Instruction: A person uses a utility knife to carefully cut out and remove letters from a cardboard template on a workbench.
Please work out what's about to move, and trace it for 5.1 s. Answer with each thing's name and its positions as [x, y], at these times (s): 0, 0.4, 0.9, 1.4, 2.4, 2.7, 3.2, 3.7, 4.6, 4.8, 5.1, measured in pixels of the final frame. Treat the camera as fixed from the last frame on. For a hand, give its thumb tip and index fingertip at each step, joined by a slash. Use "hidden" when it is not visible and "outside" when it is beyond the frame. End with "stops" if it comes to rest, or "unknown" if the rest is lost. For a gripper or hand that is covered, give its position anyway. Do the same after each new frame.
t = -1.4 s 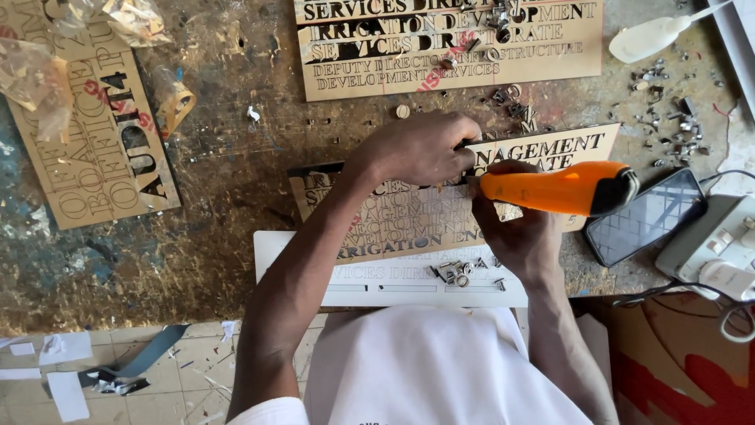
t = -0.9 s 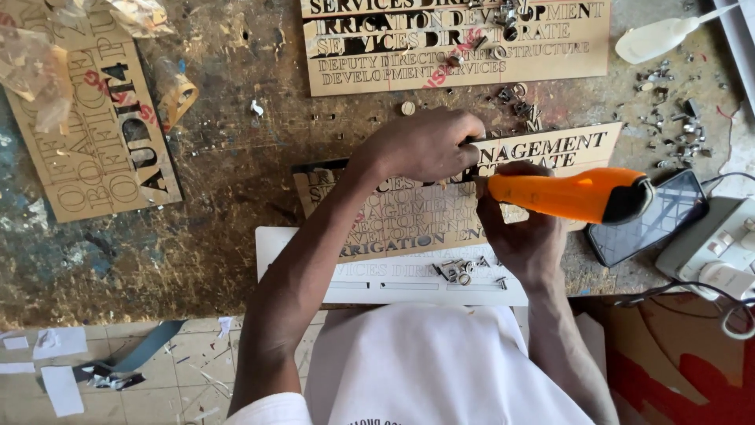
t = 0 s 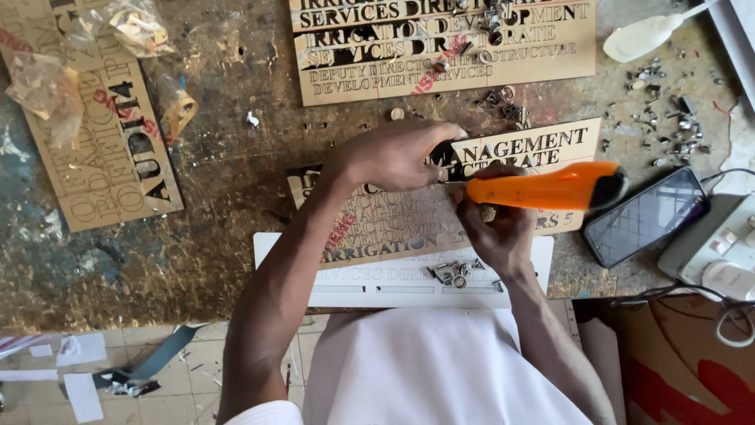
orange utility knife: [543, 189] [528, 180] [524, 184] [520, 170] [514, 175] [525, 175] [524, 170] [498, 185] [506, 163] [509, 162] [498, 169]
left hand: [430, 167]/[465, 135] [425, 171]/[457, 134] [422, 172]/[457, 140] [426, 167]/[461, 138] [438, 157]/[459, 139] [436, 157]/[457, 139] [440, 156]/[458, 143] [441, 155]/[452, 154] [438, 155]/[454, 146] [440, 155]/[454, 150] [439, 157]/[451, 155]
right hand: [455, 191]/[479, 175] [444, 190]/[462, 175] [443, 189]/[461, 174] [443, 189]/[454, 173] [437, 183]/[454, 168] [444, 181]/[463, 168] [445, 188]/[457, 170] [439, 192]/[447, 176] [435, 182]/[442, 164] [440, 181]/[446, 165] [433, 183]/[439, 170]

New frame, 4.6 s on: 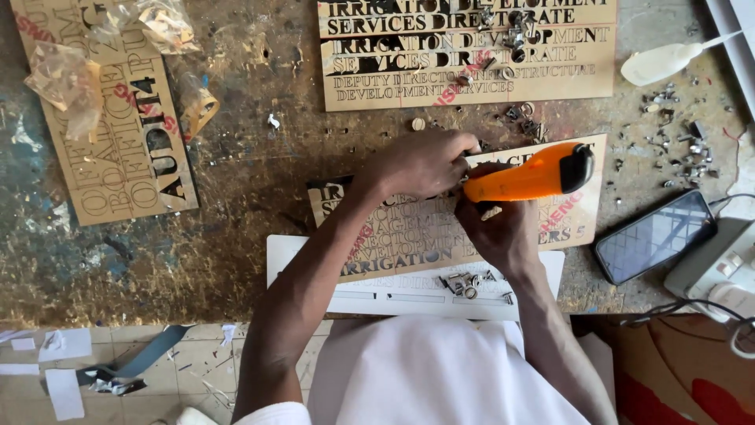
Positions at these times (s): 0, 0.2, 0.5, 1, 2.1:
orange utility knife: [527, 177] [531, 177] [518, 183] [577, 185] [559, 192]
left hand: [456, 166]/[471, 157] [458, 166]/[471, 161] [458, 167]/[468, 166] [468, 163]/[480, 161] [431, 199]/[475, 141]
right hand: [455, 192]/[463, 175] [460, 192]/[467, 176] [452, 193]/[459, 180] [474, 199]/[493, 181] [473, 195]/[494, 182]

